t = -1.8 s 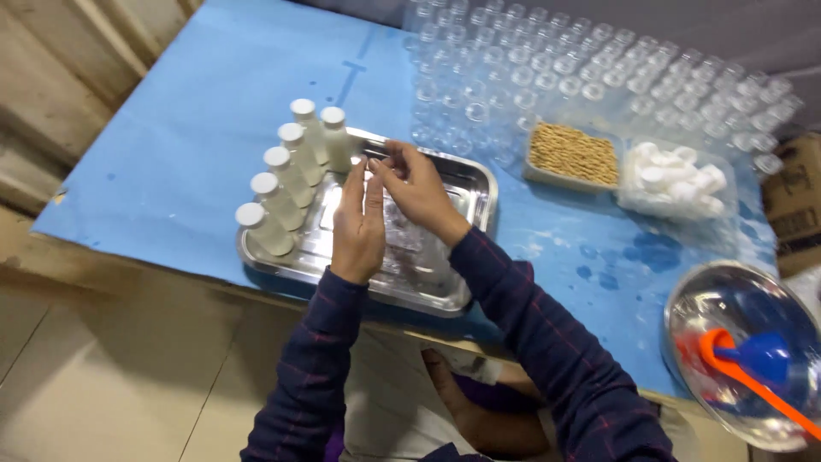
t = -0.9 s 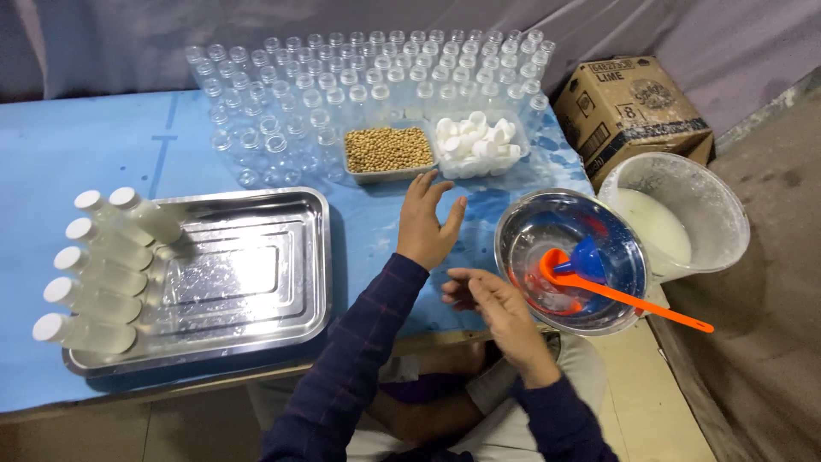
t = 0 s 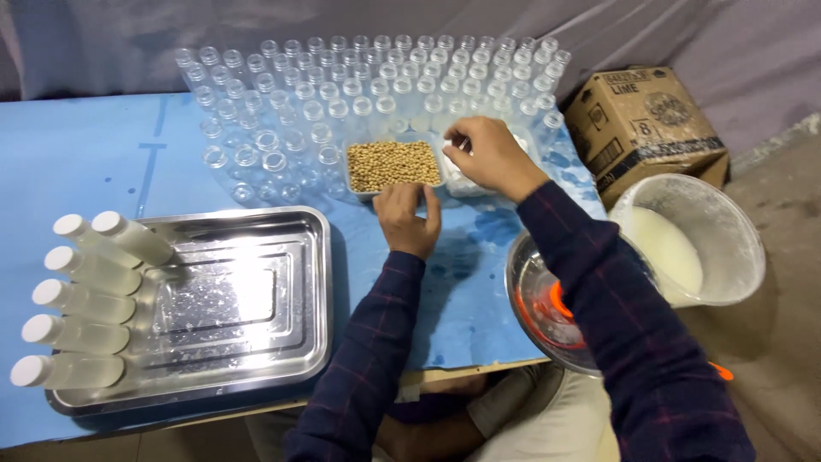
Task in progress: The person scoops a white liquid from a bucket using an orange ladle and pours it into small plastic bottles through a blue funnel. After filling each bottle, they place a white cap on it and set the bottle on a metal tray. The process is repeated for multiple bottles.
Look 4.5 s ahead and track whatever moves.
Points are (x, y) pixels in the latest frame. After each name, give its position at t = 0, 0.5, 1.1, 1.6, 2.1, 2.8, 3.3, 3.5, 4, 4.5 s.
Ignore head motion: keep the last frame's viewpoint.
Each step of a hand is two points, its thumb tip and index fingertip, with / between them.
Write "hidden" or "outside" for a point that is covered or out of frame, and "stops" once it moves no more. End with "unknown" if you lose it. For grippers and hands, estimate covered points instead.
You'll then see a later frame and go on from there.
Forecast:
small clear plastic bottle: (386, 119) (389, 118) (432, 143) (455, 220) (487, 234) (564, 263) (573, 270) (579, 270) (579, 276) (573, 289)
blue funnel: (597, 293) (597, 293) (597, 293) (597, 293) (597, 293) (696, 241) (633, 238) (646, 242) (622, 241) (610, 267)
orange ladle: (561, 302) (561, 302) (561, 302) (561, 302) (561, 302) (561, 302) (561, 302) (710, 367) outside (764, 281)
left hand: (426, 190)/(426, 198) (437, 190)/(434, 211) (453, 191)/(405, 163) (474, 229)/(462, 226) (503, 244)/(495, 232) (571, 282)/(571, 241) (599, 283)/(590, 243) (604, 286)/(594, 246) (598, 290)/(593, 261) (599, 306)/(593, 272)
right hand: (448, 148)/(447, 139) (385, 115)/(388, 104) (442, 130)/(452, 132) (551, 196)/(556, 180) (651, 311)/(665, 292) (697, 271)/(702, 266) (700, 298)/(726, 256) (679, 348)/(702, 341) (786, 324)/(776, 326) (726, 263)/(728, 264)

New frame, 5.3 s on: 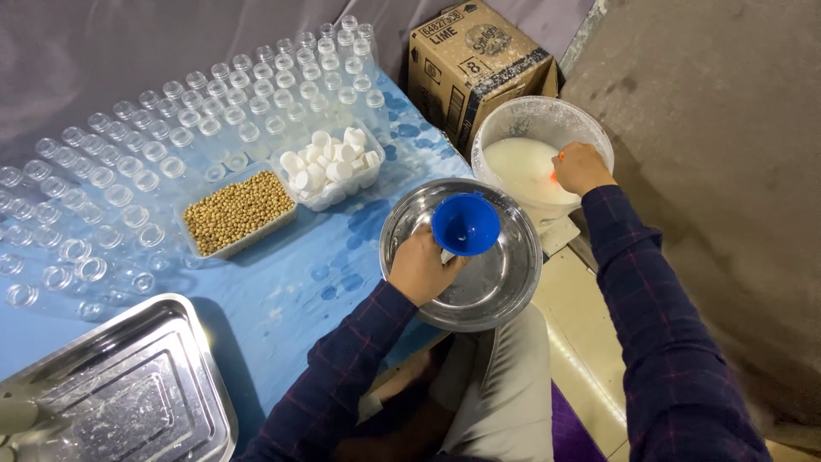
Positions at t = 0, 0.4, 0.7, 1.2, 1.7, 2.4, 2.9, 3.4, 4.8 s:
orange ladle: (557, 167) (526, 181) (520, 173) (543, 163) (541, 191) (532, 189) (555, 177) (525, 186) (549, 155)
right hand: (556, 159)/(564, 167) (521, 171)/(527, 192) (522, 162)/(523, 170) (543, 154)/(553, 163) (543, 176)/(548, 182) (527, 178)/(538, 197) (556, 160)/(569, 166) (525, 178)/(530, 192) (585, 145)/(571, 159)

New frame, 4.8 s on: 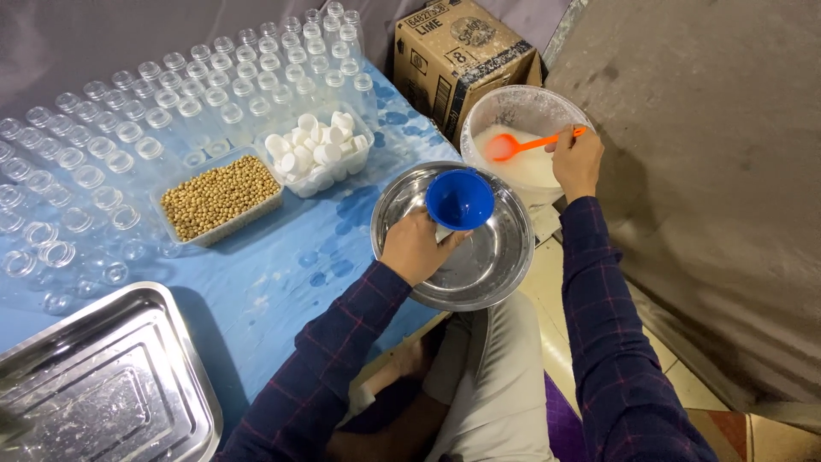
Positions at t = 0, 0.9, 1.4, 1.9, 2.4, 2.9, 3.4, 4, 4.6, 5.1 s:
orange ladle: (534, 144) (544, 141) (553, 141) (595, 136) (565, 189) (536, 202) (544, 208) (529, 204) (521, 204) (542, 204)
right hand: (571, 128)/(557, 143) (579, 128)/(564, 138) (599, 127)/(580, 135) (673, 125)/(639, 129) (644, 167)/(608, 182) (600, 185)/(570, 191) (608, 188)/(579, 200) (586, 191)/(563, 194) (572, 204)/(553, 199) (607, 224)/(589, 211)

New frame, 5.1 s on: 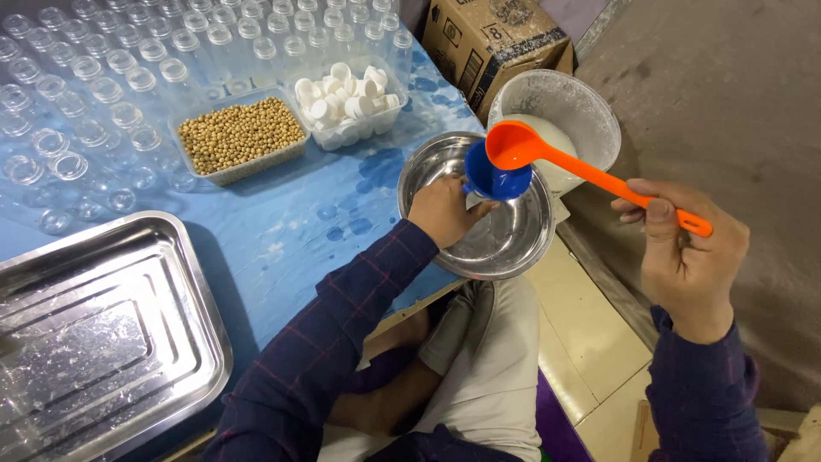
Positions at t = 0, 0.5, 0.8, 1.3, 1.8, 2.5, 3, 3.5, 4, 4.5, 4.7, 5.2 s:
orange ladle: (590, 173) (583, 184) (596, 129) (538, 144) (550, 162) (548, 168) (541, 153) (541, 145) (546, 151) (543, 154) (542, 146) (550, 133)
right hand: (657, 197)/(636, 185) (643, 206)/(623, 193) (648, 135)/(627, 132) (546, 132)/(539, 136) (552, 148)/(561, 158) (560, 146)/(567, 155) (545, 140)/(536, 160) (551, 136)/(542, 153) (561, 138)/(558, 146) (554, 138)/(542, 154) (565, 131)/(552, 140) (585, 128)/(573, 131)

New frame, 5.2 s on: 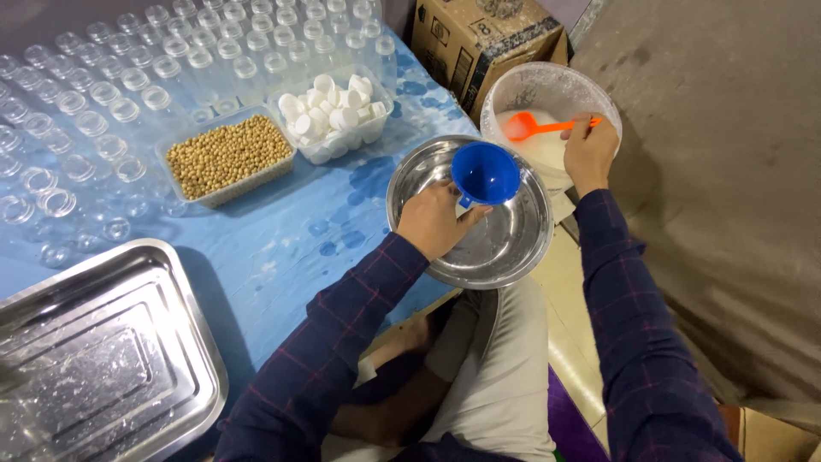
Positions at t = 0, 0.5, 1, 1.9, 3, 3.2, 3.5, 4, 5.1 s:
orange ladle: (549, 127) (578, 125) (602, 128) (630, 155) (571, 187) (584, 181) (563, 181) (560, 189) (584, 127)
left hand: (490, 208)/(461, 201) (493, 209)/(461, 199) (493, 210)/(460, 197) (493, 207)/(463, 197) (490, 206)/(454, 213) (491, 207)/(463, 192) (492, 205)/(454, 214) (492, 206)/(449, 217) (491, 207)/(462, 200)
right hand: (585, 119)/(572, 123) (620, 114)/(603, 119) (656, 116)/(632, 122) (734, 143)/(682, 156) (648, 179)/(612, 180) (653, 178)/(621, 176) (630, 184)/(601, 178) (625, 203)/(601, 192) (639, 125)/(616, 125)

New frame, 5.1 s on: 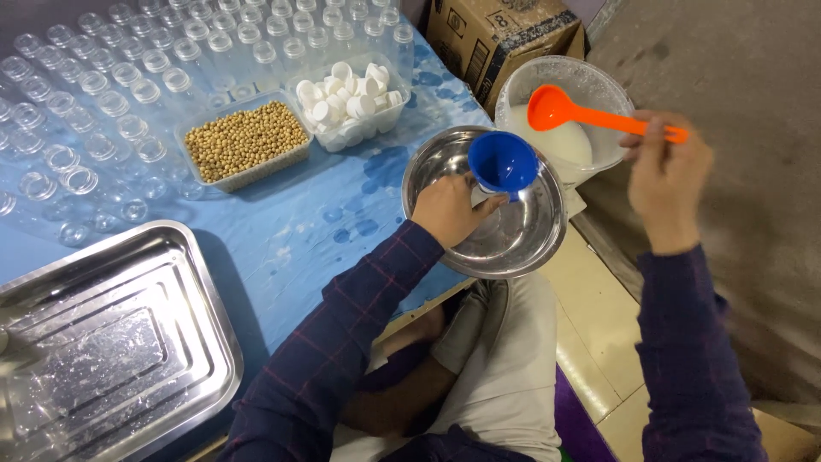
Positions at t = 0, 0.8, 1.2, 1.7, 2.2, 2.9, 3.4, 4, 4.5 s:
orange ladle: (603, 119) (566, 149) (565, 153) (563, 155) (533, 135) (560, 156) (545, 146) (534, 137) (564, 127)
left hand: (506, 199)/(476, 191) (502, 203)/(469, 191) (501, 201)/(467, 193) (500, 202)/(467, 193) (497, 202)/(465, 195) (497, 201)/(462, 199) stops
right hand: (659, 118)/(635, 118) (567, 134)/(568, 143) (566, 141)/(571, 151) (567, 140)/(577, 146) (536, 123)/(531, 133) (563, 148)/(574, 151) (548, 155)/(558, 153) (530, 131)/(528, 142) (584, 115)/(576, 126)

